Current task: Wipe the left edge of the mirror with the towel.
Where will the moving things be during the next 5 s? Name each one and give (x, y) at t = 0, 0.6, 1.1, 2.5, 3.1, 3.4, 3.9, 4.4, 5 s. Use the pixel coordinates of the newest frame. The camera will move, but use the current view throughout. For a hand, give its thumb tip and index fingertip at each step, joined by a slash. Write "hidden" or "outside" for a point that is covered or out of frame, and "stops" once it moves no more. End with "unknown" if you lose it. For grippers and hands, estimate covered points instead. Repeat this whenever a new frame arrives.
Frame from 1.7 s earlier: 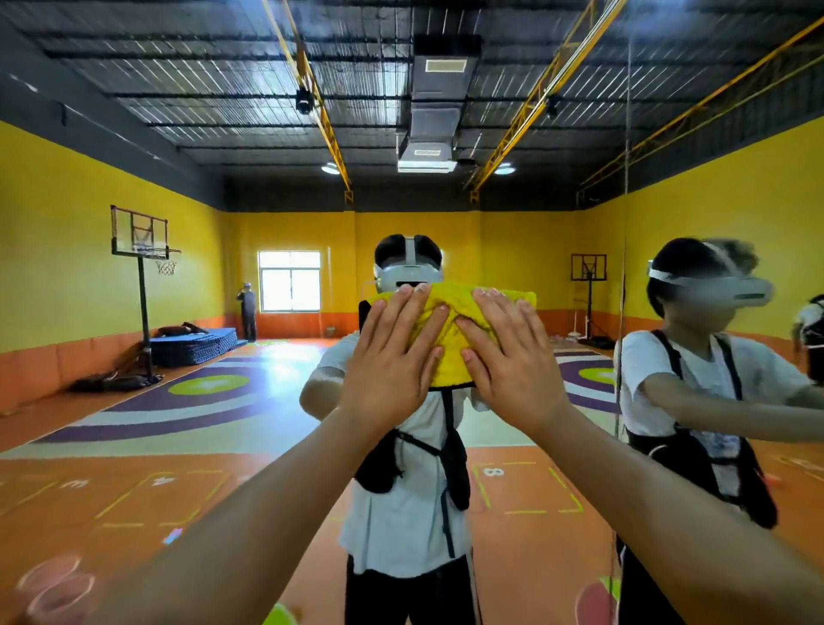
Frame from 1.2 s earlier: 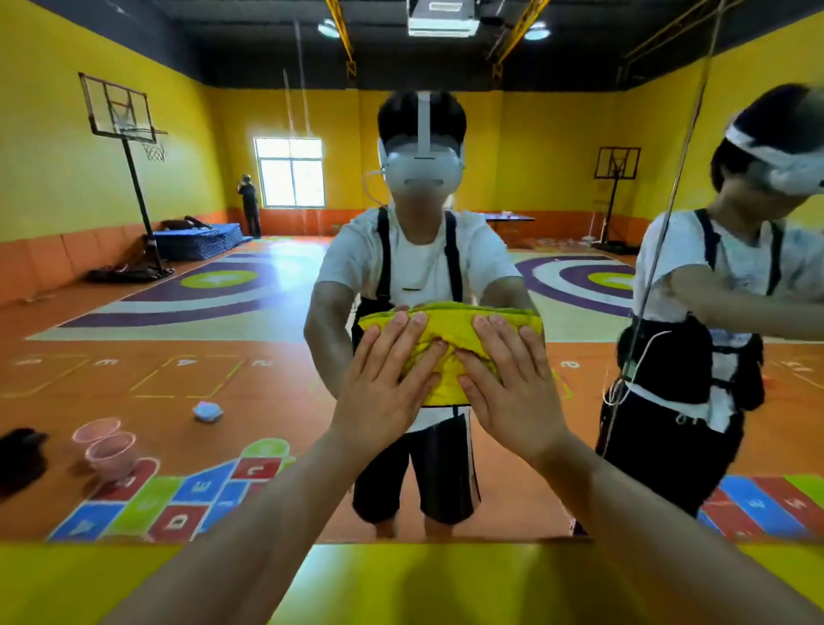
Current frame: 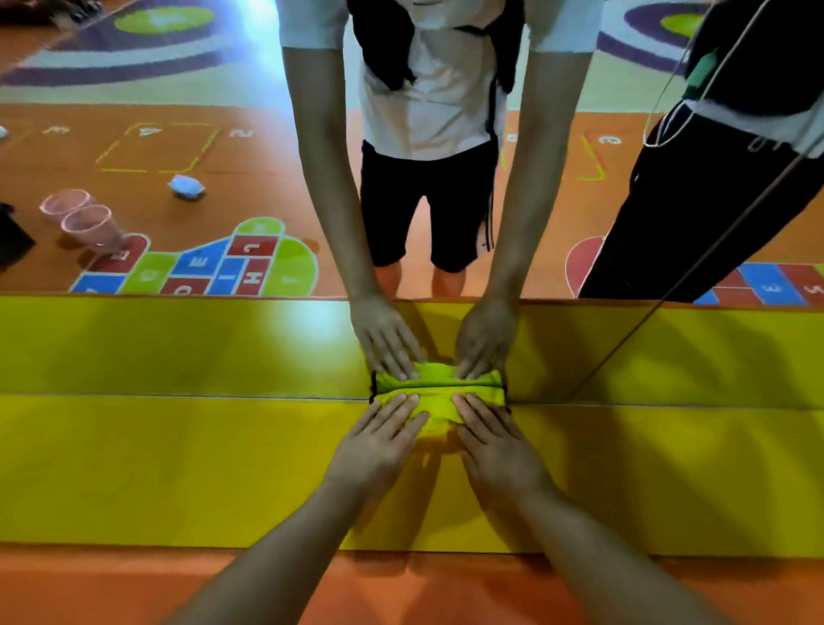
yellow towel with black trim: (438, 407) (457, 415) hidden hidden hidden (791, 35) (600, 302) (531, 397) (523, 425)
right hand: (462, 450)/(457, 433) (492, 427)/(483, 406) unknown

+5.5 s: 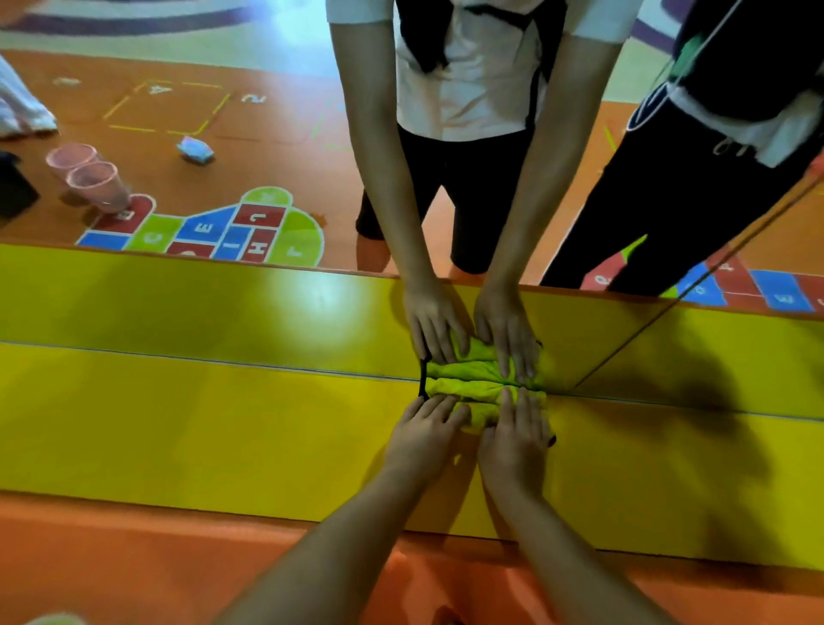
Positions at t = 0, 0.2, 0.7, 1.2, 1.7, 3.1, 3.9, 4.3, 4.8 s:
yellow towel with black trim: (482, 403) (438, 400) (286, 396) (287, 392) (293, 390) (59, 366) outside outside outside
left hand: (457, 461)/(459, 433) (401, 463)/(410, 427) (240, 418)/(267, 382) (253, 426)/(275, 386) (257, 426)/(278, 383) (21, 394)/(47, 358) outside outside outside
right hand: (490, 433)/(500, 402) (443, 436)/(455, 403) (301, 444)/(313, 410) (286, 425)/(316, 398) (291, 409)/(327, 380) (24, 394)/(82, 360) outside outside outside

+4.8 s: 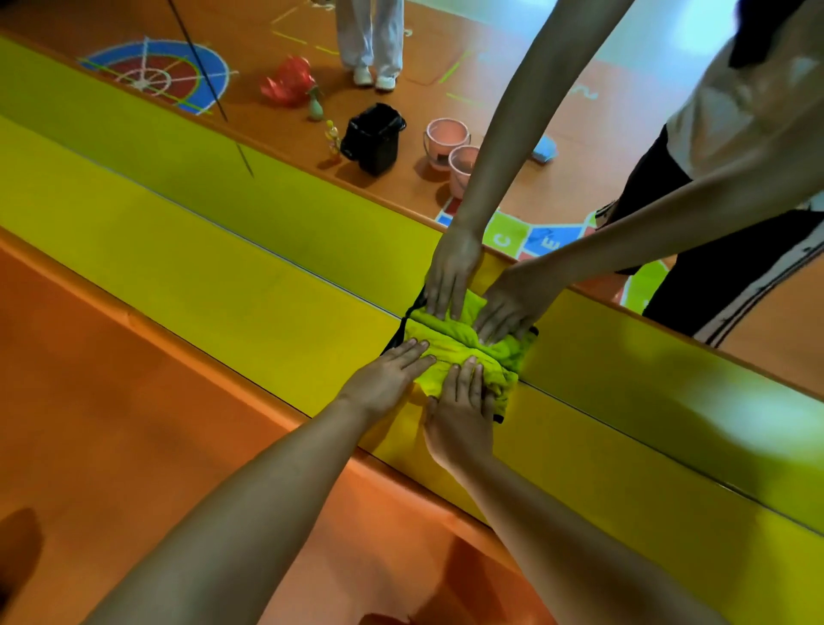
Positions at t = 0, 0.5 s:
yellow towel with black trim: (451, 365) (322, 296)
left hand: (401, 371)/(430, 345) (282, 308)/(309, 283)
right hand: (429, 391)/(455, 360) (303, 326)/(332, 298)

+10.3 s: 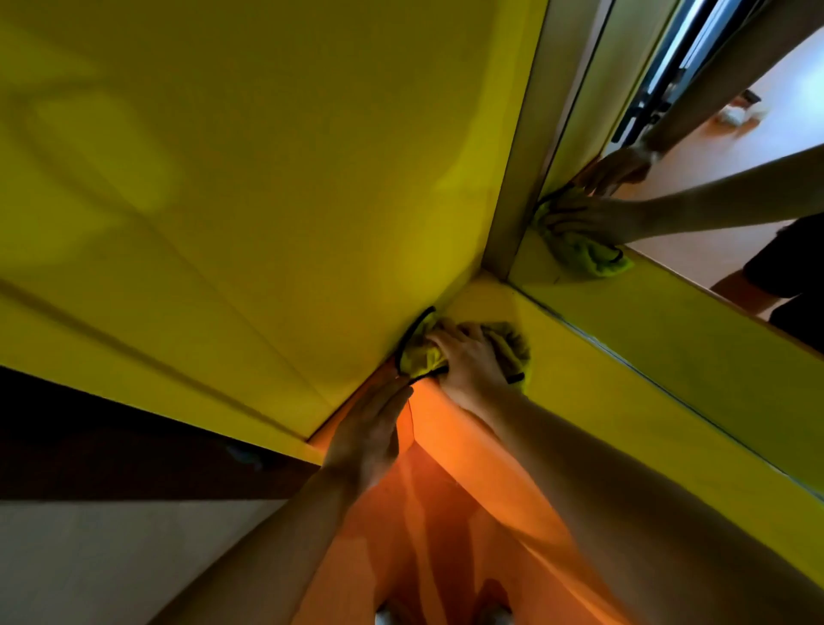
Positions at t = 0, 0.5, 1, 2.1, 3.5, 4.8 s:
yellow towel with black trim: (463, 350) (465, 384) (517, 464) hidden hidden (537, 236)
right hand: (436, 379)/(427, 346) (465, 410)/(442, 377) (516, 474)/(501, 434) unknown

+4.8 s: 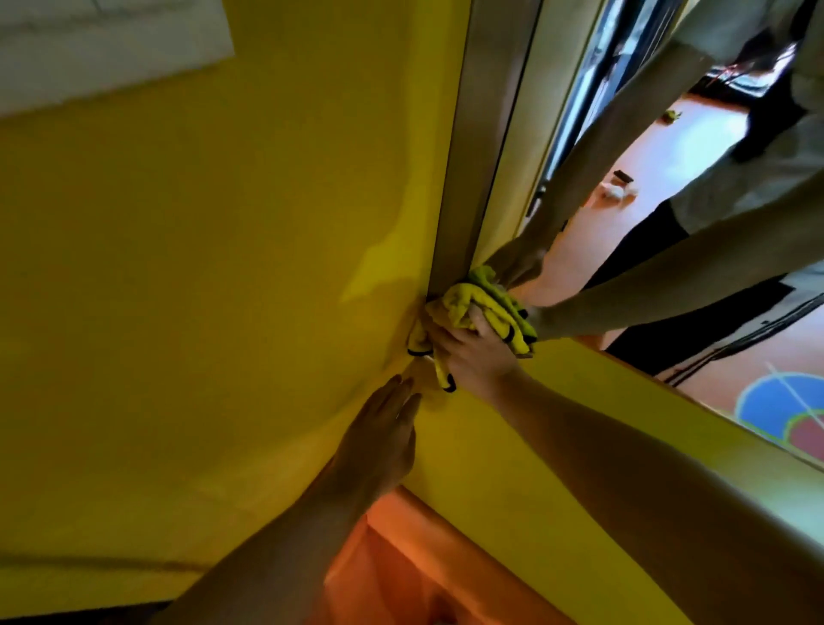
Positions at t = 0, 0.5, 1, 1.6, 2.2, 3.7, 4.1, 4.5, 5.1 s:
yellow towel with black trim: (463, 329) (444, 391) (506, 521) (536, 558) (583, 533) (621, 530) (624, 508) (630, 509) (644, 573)
left hand: (406, 426)/(413, 405) (393, 457)/(402, 443) (459, 509)/(460, 486) (538, 528)/(526, 469) (592, 535)/(563, 454) (577, 438)/(555, 424) (560, 425)/(538, 415) (534, 428)/(524, 422) (642, 507)/(639, 512)
right hand: (453, 357)/(438, 338) (427, 413)/(422, 384) (507, 563)/(506, 491) (567, 530)/(573, 554) (623, 501)/(611, 477) (749, 558)/(737, 550) (771, 561)/(739, 534) (787, 529)/(803, 553) (655, 507)/(666, 535)

